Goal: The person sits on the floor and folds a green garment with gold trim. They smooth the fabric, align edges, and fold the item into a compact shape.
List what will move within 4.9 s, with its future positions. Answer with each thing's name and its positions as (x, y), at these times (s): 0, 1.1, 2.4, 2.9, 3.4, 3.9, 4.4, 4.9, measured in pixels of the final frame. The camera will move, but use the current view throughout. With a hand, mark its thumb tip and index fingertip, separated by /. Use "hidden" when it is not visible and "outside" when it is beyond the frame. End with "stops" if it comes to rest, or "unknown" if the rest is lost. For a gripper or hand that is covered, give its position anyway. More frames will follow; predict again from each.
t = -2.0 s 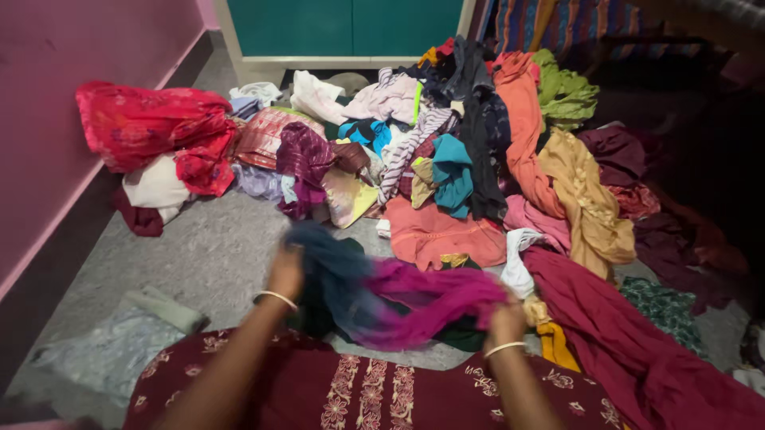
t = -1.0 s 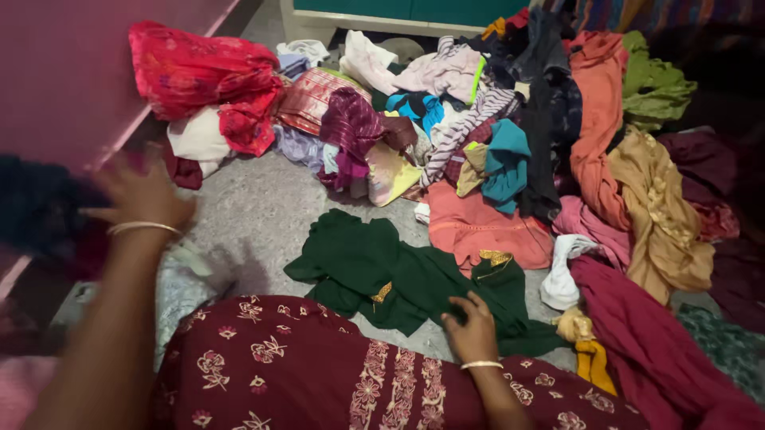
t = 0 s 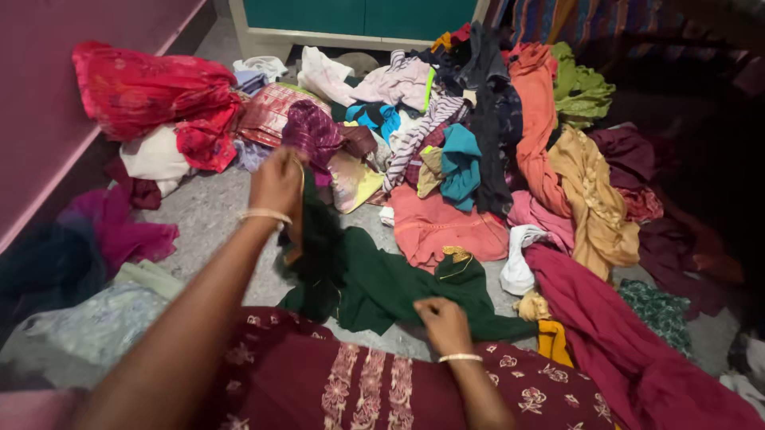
dark green garment with gold trim: (377, 281) (392, 248) (385, 288) (392, 291) (390, 299) (382, 295) (394, 269) (422, 294)
left hand: (299, 161)/(307, 160) (282, 128)/(289, 124) (336, 238)/(340, 195) (383, 235)/(395, 217) (389, 259)/(396, 242) (356, 235)/(362, 236) (283, 197)/(291, 193) (263, 204)/(266, 201)
right hand: (420, 305)/(422, 301) (551, 211)/(543, 199) (460, 230)/(460, 216) (433, 240)/(433, 229) (398, 253)/(397, 254) (416, 256)/(419, 250) (518, 228)/(515, 221) (604, 253)/(620, 237)

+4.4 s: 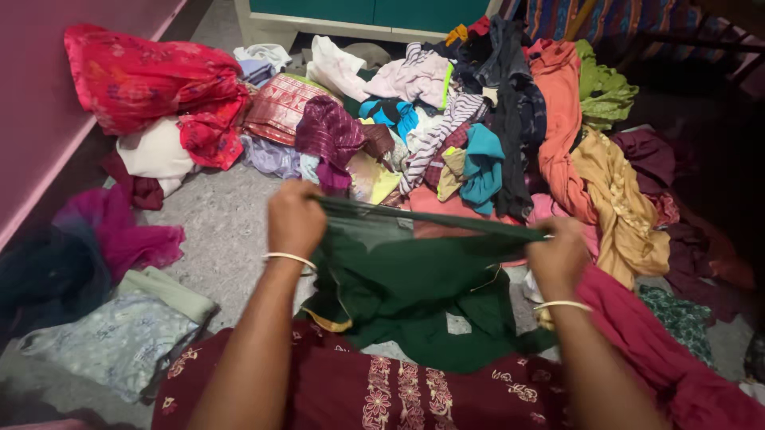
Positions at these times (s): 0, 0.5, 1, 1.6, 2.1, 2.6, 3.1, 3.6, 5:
dark green garment with gold trim: (418, 275) (443, 299) (426, 297) (437, 257) (433, 207) (378, 215) (352, 219) (415, 267) (442, 238)
left hand: (307, 200)/(315, 196) (283, 206)/(287, 203) (399, 246)/(414, 232) (442, 119)/(460, 108) outside outside outside (452, 200)/(445, 160) (432, 100)/(430, 101)
right hand: (540, 235)/(537, 228) (624, 261)/(640, 246) (473, 237)/(472, 226) (485, 181)/(490, 156) (641, 163)/(634, 157) (455, 186)/(473, 149) (562, 192)/(565, 184) (495, 185)/(481, 175) (556, 240)/(570, 222)

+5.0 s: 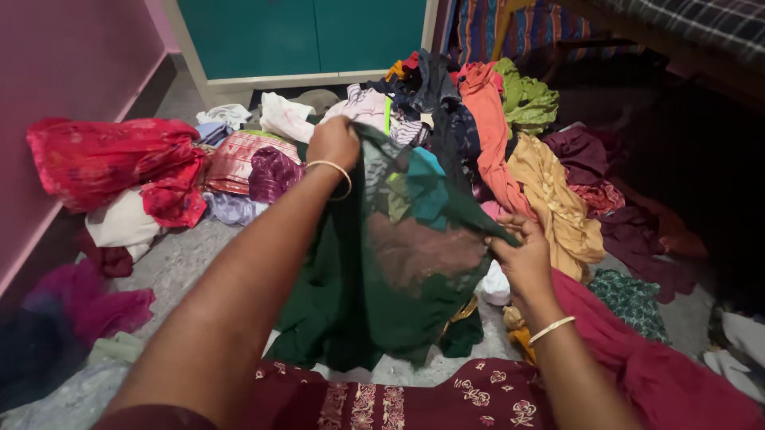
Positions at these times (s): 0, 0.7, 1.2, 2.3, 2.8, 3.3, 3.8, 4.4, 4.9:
dark green garment with gold trim: (382, 257) (364, 308) (340, 304) stops
left hand: (350, 125)/(351, 126) (343, 294)/(342, 267) (355, 310)/(357, 280) (354, 306)/(354, 283) (359, 299)/(356, 286) (361, 300)/(360, 283) (360, 299)/(359, 281) (362, 302)/(359, 278) (356, 298)/(356, 269)
right hand: (490, 241)/(500, 222) (400, 297)/(404, 278) (355, 311)/(354, 285) (361, 307)/(370, 290) (373, 299)/(380, 293) (372, 302)/(373, 294) (371, 304)/(370, 294) (374, 305)/(371, 293) (364, 308)/(357, 287)

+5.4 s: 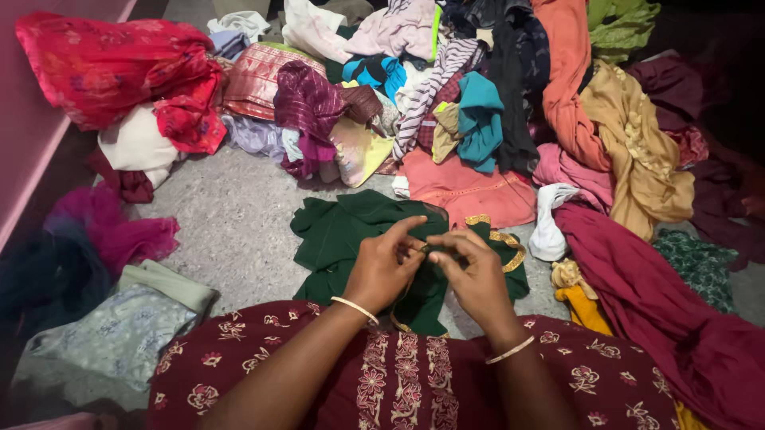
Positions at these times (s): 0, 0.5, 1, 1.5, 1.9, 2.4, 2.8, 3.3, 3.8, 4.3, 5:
left hand: (419, 255)/(422, 219) (422, 257)/(424, 214) (426, 259)/(431, 222) (383, 229)/(385, 200) (409, 254)/(413, 218) (407, 255)/(416, 219) (405, 257)/(414, 224) (404, 258)/(415, 229) (379, 235)/(385, 206) (396, 249)/(406, 216) (385, 238)/(386, 231)
right hand: (434, 255)/(430, 241) (434, 255)/(433, 252) (432, 252)/(428, 251) (444, 296)/(447, 297) (419, 258)/(421, 242) (435, 257)/(437, 252) (431, 271)/(434, 267) (423, 257)/(424, 261) (428, 277)/(437, 261) (410, 253)/(409, 238) (399, 265)/(406, 250)

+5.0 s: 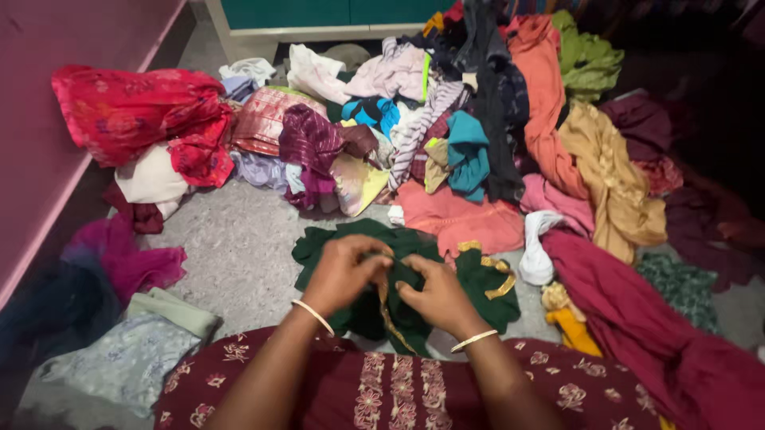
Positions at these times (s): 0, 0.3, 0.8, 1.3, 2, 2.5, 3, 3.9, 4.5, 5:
dark green garment with gold trim: (400, 281) (378, 266) (387, 232) (390, 235) (356, 255) (369, 263) (363, 276) (362, 279) (363, 282) (381, 285)
left hand: (385, 259)/(386, 252) (338, 175)/(343, 170) (205, 11)/(206, 8) outside (105, 45)/(98, 40) (141, 117)/(140, 116) (127, 149)/(125, 148) (102, 156)/(100, 152) (109, 157)/(103, 154) (123, 179)/(125, 181)
right hand: (399, 285)/(406, 271) (423, 274)/(428, 267) (539, 252)/(534, 234) (658, 235)/(659, 218) (538, 324)/(544, 301) (593, 271)/(606, 269) (585, 303)/(586, 294) (617, 281)/(620, 277) (624, 283)/(626, 278) (715, 293)/(704, 293)

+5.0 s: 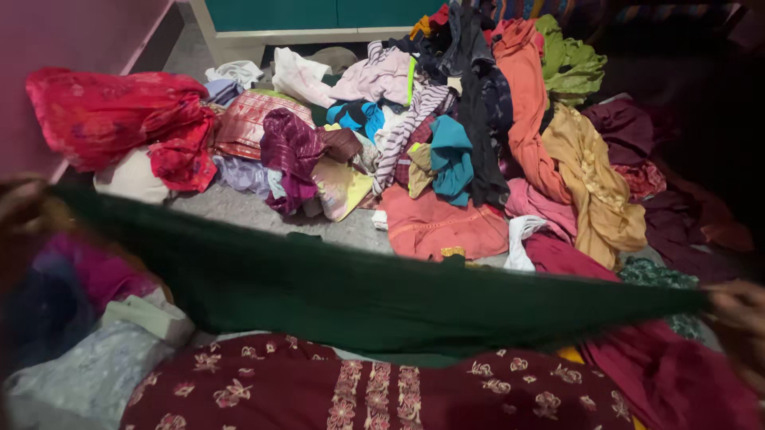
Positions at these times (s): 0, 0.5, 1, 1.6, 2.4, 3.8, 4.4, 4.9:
dark green garment with gold trim: (365, 293) (396, 297) (397, 296) (393, 294) (387, 287) stops
left hand: (100, 191)/(102, 193) (178, 175)/(172, 184) (364, 267)/(363, 264) (410, 313)/(411, 302) (410, 303)/(412, 291) stops
right hand: (693, 292)/(683, 293) (633, 226)/(627, 225) (461, 287)/(459, 282) (422, 309)/(424, 298) (422, 302)/(422, 291) stops

